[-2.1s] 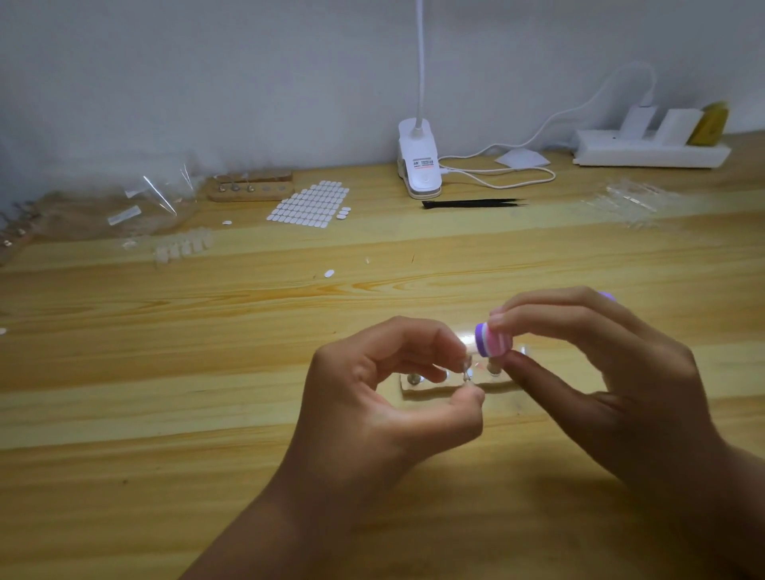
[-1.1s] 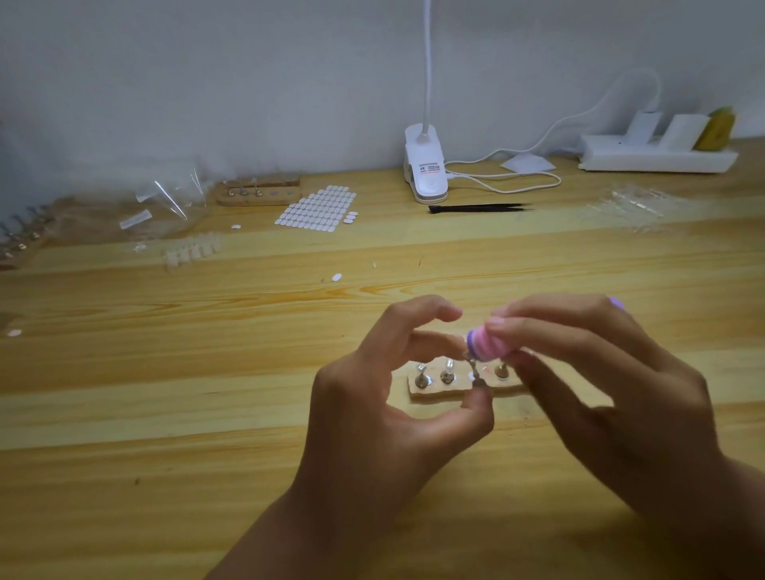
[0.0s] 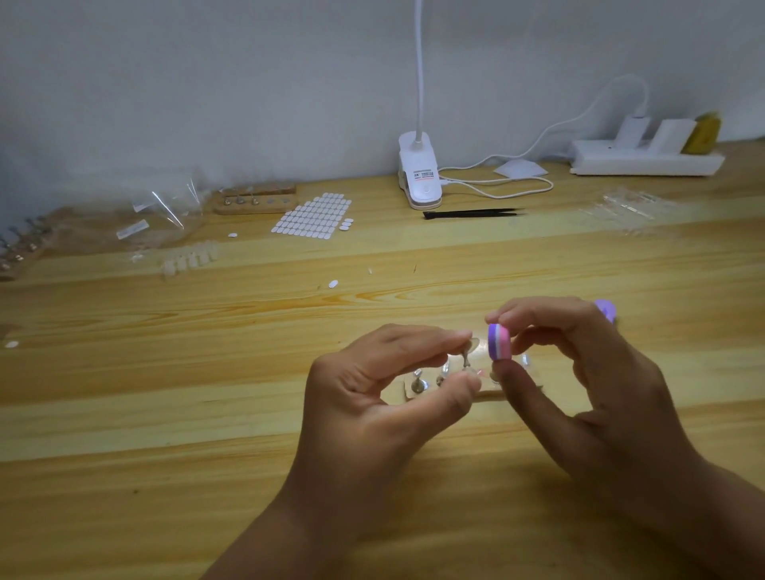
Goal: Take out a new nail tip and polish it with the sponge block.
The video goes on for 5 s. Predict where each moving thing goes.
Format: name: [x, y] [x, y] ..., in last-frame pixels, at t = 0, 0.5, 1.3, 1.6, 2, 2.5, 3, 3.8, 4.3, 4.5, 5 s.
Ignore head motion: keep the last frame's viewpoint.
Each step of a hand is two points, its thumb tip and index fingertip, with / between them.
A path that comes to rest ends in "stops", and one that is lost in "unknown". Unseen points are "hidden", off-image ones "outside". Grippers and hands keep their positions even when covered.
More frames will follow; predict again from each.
pink and purple sponge block: [498, 342] [555, 366] [582, 408] [572, 380] [579, 382] [579, 391] [579, 404] [565, 439] [604, 403] [608, 383] [584, 360]
metal nail tip stand: [466, 361] [481, 373] [480, 372] [476, 369] [476, 369] [475, 371] [474, 377] [482, 379] [487, 381] [487, 384] [478, 384]
clear nail tip: [470, 344] [482, 359] [484, 368] [481, 367] [482, 366] [480, 368] [478, 373] [485, 366] [489, 361] [492, 359] [474, 361]
left hand: [476, 376]/[470, 327] [489, 386]/[488, 342] [485, 373]/[498, 376] [476, 366]/[484, 374] [470, 369]/[481, 370] [467, 371]/[482, 370] [474, 374]/[482, 376] [465, 374]/[475, 378] [499, 400]/[495, 366] [499, 398]/[483, 339] [492, 405]/[479, 350]
right hand: [502, 362]/[504, 324] [493, 371]/[483, 355] [498, 371]/[495, 366] [487, 384]/[471, 345] [492, 386]/[472, 342] [489, 386]/[469, 345] [487, 395]/[468, 355] [486, 392]/[458, 358] [504, 368]/[494, 343] [510, 371]/[493, 349] [548, 374]/[523, 325]

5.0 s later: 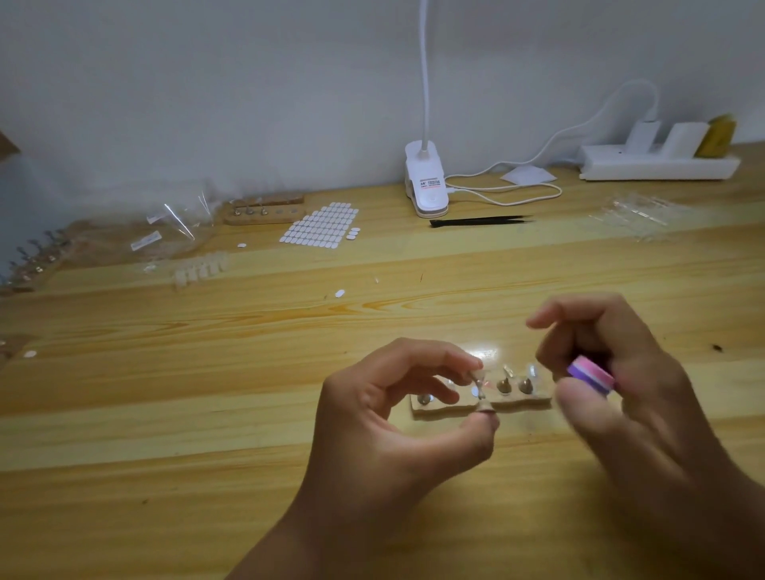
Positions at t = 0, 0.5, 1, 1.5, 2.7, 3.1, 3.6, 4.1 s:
pink and purple sponge block: [591, 375] [476, 393] [499, 352] [509, 346] [507, 369] [478, 404] [509, 354] [505, 351]
metal nail tip stand: [483, 398] [488, 417] [475, 392] [481, 379] [473, 376] [472, 375] [470, 375] [468, 370]
clear nail tip: [478, 374] [474, 374] [470, 373] [484, 359] [470, 367] [475, 370] [470, 368] hidden
left hand: [498, 420]/[483, 364] [495, 423]/[492, 370] [499, 424]/[478, 372] [499, 403]/[486, 356] [470, 377]/[491, 396] [474, 379]/[497, 411] [464, 374]/[486, 407] [465, 374]/[478, 383]
right hand: [554, 389]/[528, 339] [499, 388]/[472, 355] [521, 359]/[501, 334] [524, 358]/[516, 306] [519, 373]/[500, 345] [506, 389]/[480, 365] [521, 356]/[503, 328] [527, 355]/[508, 316]

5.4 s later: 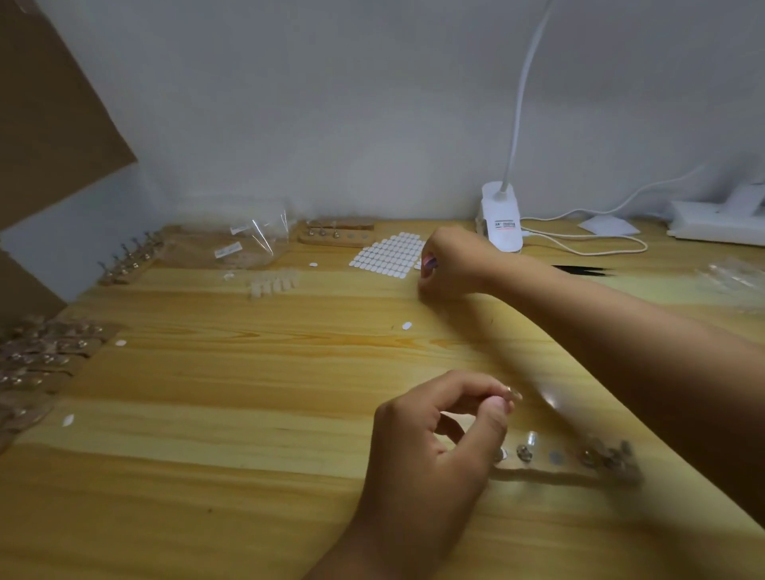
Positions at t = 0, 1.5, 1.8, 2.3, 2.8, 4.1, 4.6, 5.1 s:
pink and purple sponge block: [429, 265] [612, 411] [663, 454] [707, 465] [581, 450] [627, 456] [641, 462] [629, 407]
metal nail tip stand: [510, 396] [525, 411] [560, 431] [587, 462] [574, 480] [586, 462] [589, 455] [591, 455]
clear nail tip: hidden [524, 405] [556, 419] [590, 434] hidden [601, 439] [607, 438] [611, 443]
left hand: [505, 399]/[522, 402] [524, 415]/[541, 408] [576, 451]/[573, 436] [615, 494]/[595, 416] [598, 493]/[594, 441] [635, 503]/[608, 434] [633, 506]/[611, 436] [633, 502]/[616, 434]
right hand: [431, 278]/[442, 276] [534, 418]/[537, 413] [568, 421]/[568, 416] [596, 446]/[589, 441] [597, 458]/[562, 430] [627, 453]/[639, 417] [630, 456]/[662, 415] [631, 419]/[645, 386]

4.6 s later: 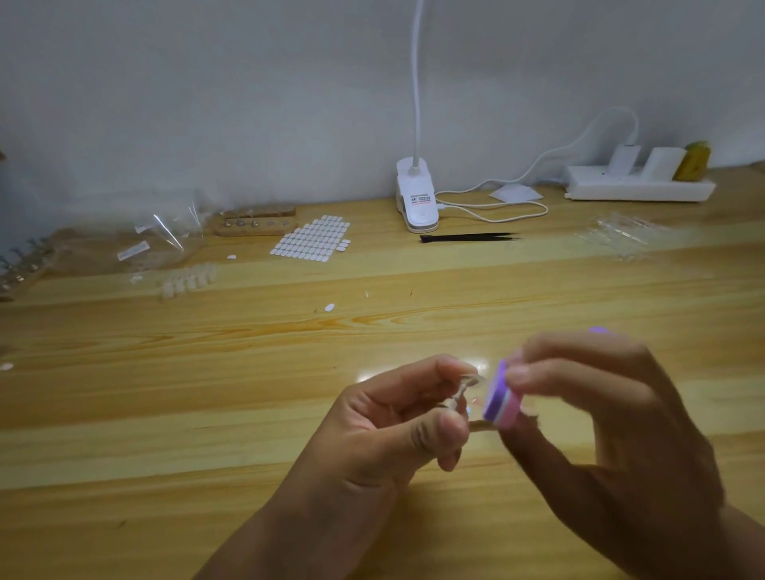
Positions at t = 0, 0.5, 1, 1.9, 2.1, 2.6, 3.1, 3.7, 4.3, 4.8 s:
pink and purple sponge block: [503, 396] [502, 351] [460, 384] [443, 406] [453, 385] [460, 390] [474, 393] [516, 395] [495, 358] [472, 391]
metal nail tip stand: [457, 397] [458, 397] [456, 415] [460, 423] [454, 418] [453, 419] [456, 410] [461, 397] [443, 379] hidden
clear nail tip: [471, 379] [473, 383] hidden hidden hidden hidden hidden [470, 379] [446, 369] hidden
left hand: [482, 433]/[482, 378] [481, 430]/[484, 375] [471, 435]/[461, 391] [470, 430]/[473, 386] [470, 435]/[468, 398] [461, 426]/[466, 397] [493, 434]/[479, 384] [493, 440]/[486, 380] [444, 386]/[472, 382] [454, 395]/[485, 413]
right hand: [500, 393]/[513, 352] [507, 361]/[511, 329] [499, 374]/[462, 344] [487, 391]/[447, 364] [494, 375]/[456, 351] [509, 374]/[459, 359] [502, 384]/[477, 366] [506, 396]/[526, 369] [502, 366]/[500, 340] [490, 383]/[475, 363]

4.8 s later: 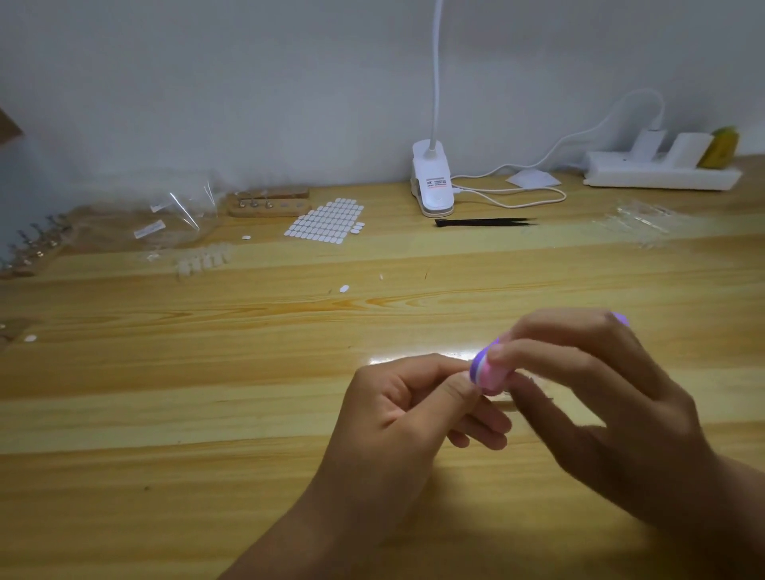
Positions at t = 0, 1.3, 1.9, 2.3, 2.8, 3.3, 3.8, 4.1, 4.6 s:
pink and purple sponge block: [491, 368] [288, 274] [274, 279] [471, 261] [539, 378] [533, 399] [528, 413] [528, 416] [544, 366]
metal nail tip stand: hidden [366, 302] [319, 285] [430, 330] [473, 359] [476, 363] [475, 365] [471, 365] [477, 371]
clear nail tip: hidden hidden hidden [424, 275] [472, 353] [475, 354] [480, 358] [476, 363] [482, 367]
left hand: [474, 371]/[505, 390] [366, 307]/[395, 300] [320, 291]/[342, 283] [429, 329]/[449, 336] [482, 362]/[493, 359] [476, 367]/[491, 361] [477, 370]/[489, 357] [473, 369]/[485, 350] [476, 374]/[488, 363]
right hand: [509, 362]/[496, 340] [271, 267]/[259, 267] [263, 272]/[262, 268] [418, 259]/[424, 267] [490, 352]/[482, 348] [487, 366]/[491, 355] [487, 373]/[499, 378] [486, 377]/[489, 380] [492, 360]/[477, 354]

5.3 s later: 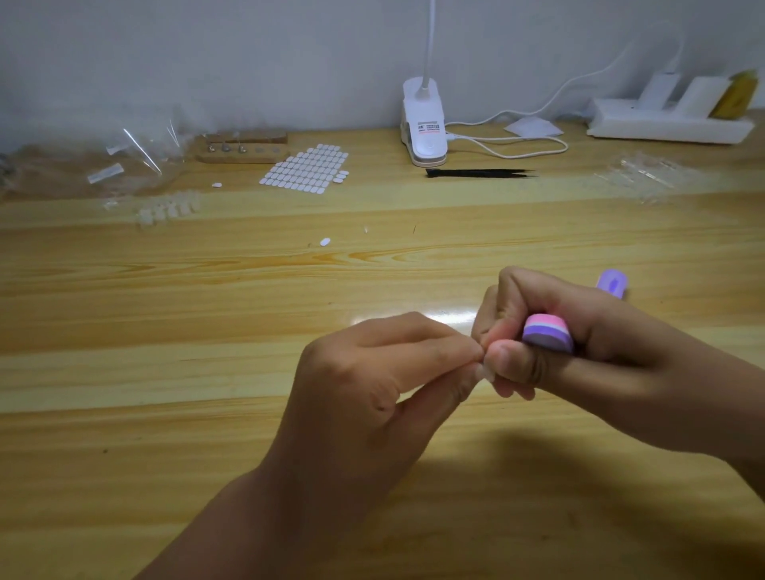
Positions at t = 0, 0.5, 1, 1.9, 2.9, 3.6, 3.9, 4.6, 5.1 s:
pink and purple sponge block: [547, 334] [576, 308] [545, 317] [603, 305] [489, 296] [478, 293] [481, 293] [474, 303] [487, 292]
metal nail tip stand: [460, 323] [455, 320] [471, 344] hidden hidden hidden hidden hidden hidden
clear nail tip: [486, 372] [464, 311] [471, 328] hidden hidden hidden hidden hidden hidden
metal stand with clear nail tip: [496, 338] [496, 338] [496, 338] [496, 364] [470, 333] [467, 330] [465, 328] [467, 333] [469, 326]
left hand: [476, 354]/[483, 353] [457, 323]/[466, 310] [448, 355]/[448, 320] [490, 353]/[492, 320] [482, 347]/[478, 289] [480, 348]/[484, 280] [474, 344]/[480, 281] [476, 341]/[480, 277] [478, 342]/[484, 271]
right hand: [494, 349]/[505, 361] [475, 337]/[460, 299] [473, 356]/[465, 333] [522, 373]/[490, 338] [488, 321]/[480, 257] [494, 306]/[475, 268] [486, 305]/[481, 267] [489, 311]/[488, 274] [500, 304]/[501, 262]

